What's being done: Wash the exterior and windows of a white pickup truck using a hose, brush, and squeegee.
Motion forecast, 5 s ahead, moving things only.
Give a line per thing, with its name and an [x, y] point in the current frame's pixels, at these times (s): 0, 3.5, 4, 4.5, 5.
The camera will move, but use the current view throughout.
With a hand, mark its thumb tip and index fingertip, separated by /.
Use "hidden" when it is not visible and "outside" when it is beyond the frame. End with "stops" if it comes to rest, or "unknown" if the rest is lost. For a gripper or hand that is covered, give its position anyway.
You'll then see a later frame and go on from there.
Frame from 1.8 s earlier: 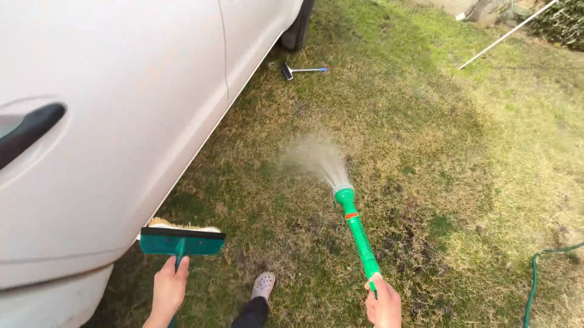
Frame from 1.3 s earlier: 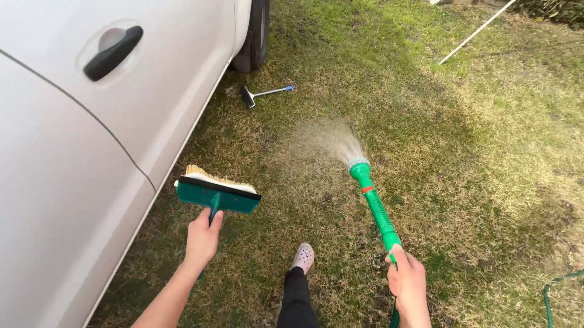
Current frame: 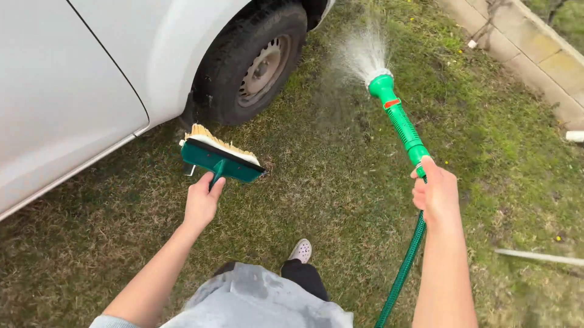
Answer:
teal scrub brush with rubber blade: [222, 160] [251, 88] [255, 69] [257, 87] [263, 79]
green hose with spray nozzle: [401, 123] hidden hidden hidden [320, 98]
left hand: [224, 177]/[219, 181] [253, 84]/[260, 91] [254, 72]/[262, 78] [259, 86]/[264, 96] [267, 88]/[264, 99]

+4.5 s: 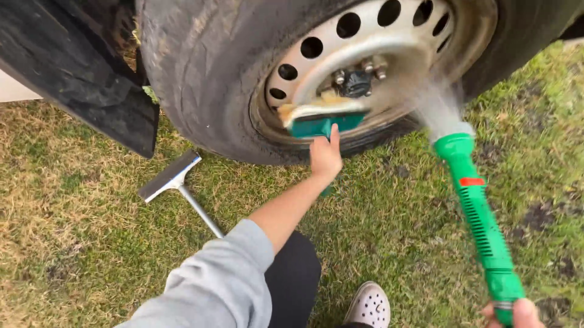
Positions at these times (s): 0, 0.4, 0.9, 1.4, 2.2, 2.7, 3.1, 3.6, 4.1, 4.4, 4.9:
teal scrub brush with rubber blade: [327, 123] [351, 113] [345, 118] [373, 91] [391, 92] [360, 129] [378, 122] [382, 75] [411, 48] [408, 82] [418, 40]
green hose with spray nozzle: hidden [468, 229] [438, 235] [429, 242] [422, 232] [419, 226] [416, 224] [420, 233] [416, 236] [428, 229] [463, 207]
left hand: [332, 125]/[333, 149] [349, 136]/[333, 153] [347, 136]/[326, 143] [363, 115]/[342, 122] [379, 116]/[358, 114] [356, 137]/[340, 134] [371, 133]/[350, 135] [380, 98]/[357, 104] [413, 75]/[384, 77] [397, 102]/[381, 97] [414, 72]/[386, 79]

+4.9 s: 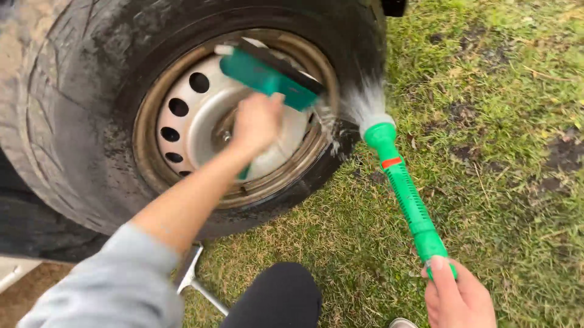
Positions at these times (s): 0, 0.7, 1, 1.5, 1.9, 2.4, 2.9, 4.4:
teal scrub brush with rubber blade: [271, 77] [312, 95] [244, 103] [295, 160] [304, 163] [281, 175] [224, 182] [246, 173]
green hose with spray nozzle: [405, 191] [396, 205] [407, 206] [400, 209] [383, 219] [387, 218] [383, 235] [346, 229]
left hand: [285, 100]/[273, 116] [313, 114]/[304, 125] [267, 119]/[262, 127] [281, 168]/[280, 167] [294, 161]/[293, 162] [264, 182]/[262, 179] [210, 195]/[202, 192] [255, 174]/[260, 189]
right hand: [434, 257]/[421, 271] [430, 268]/[417, 282] [434, 265]/[420, 282] [428, 270]/[415, 287] [414, 270]/[404, 286] [415, 276]/[401, 290] [419, 294]/[407, 309] [386, 289]/[381, 306]

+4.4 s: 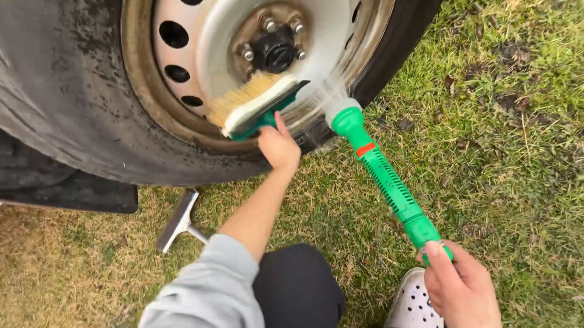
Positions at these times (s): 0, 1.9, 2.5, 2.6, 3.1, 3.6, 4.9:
teal scrub brush with rubber blade: [262, 109] [290, 134] [253, 209] [255, 210] [253, 177] [264, 144] [246, 148]
green hose with spray nozzle: [385, 179] hidden [394, 167] [358, 188] [362, 179] [386, 190] [392, 181]
left hand: [273, 111]/[276, 130] [294, 155]/[282, 165] [253, 224]/[243, 233] [255, 227]/[246, 236] [255, 198]/[243, 202] [264, 162]/[255, 172] [263, 153]/[262, 168]

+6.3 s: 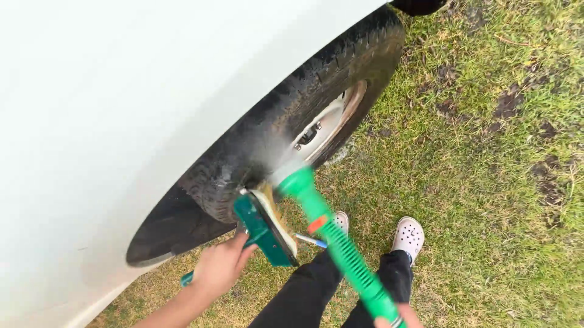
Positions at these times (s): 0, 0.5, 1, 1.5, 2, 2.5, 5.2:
teal scrub brush with rubber blade: [265, 228] [332, 85] [316, 100] [272, 153] [269, 225] [198, 301] outside
green hose with spray nozzle: hidden [378, 232] [427, 222] [405, 234] [383, 269] [299, 305] outside
left hand: [254, 248]/[247, 240] [315, 114]/[293, 111] [300, 141]/[279, 145] [268, 184]/[252, 186] [261, 249]/[258, 249] [196, 321]/[191, 322] outside

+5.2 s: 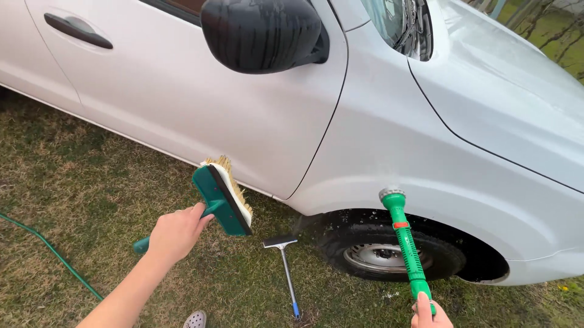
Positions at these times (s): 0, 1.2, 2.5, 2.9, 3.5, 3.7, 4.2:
teal scrub brush with rubber blade: [222, 200] [364, 39] outside outside outside outside [199, 87]
green hose with spray nozzle: [406, 244] hidden hidden hidden [401, 53] [420, 100] [372, 154]
left hand: [211, 217]/[197, 216] [352, 44]/[343, 40] outside outside unknown

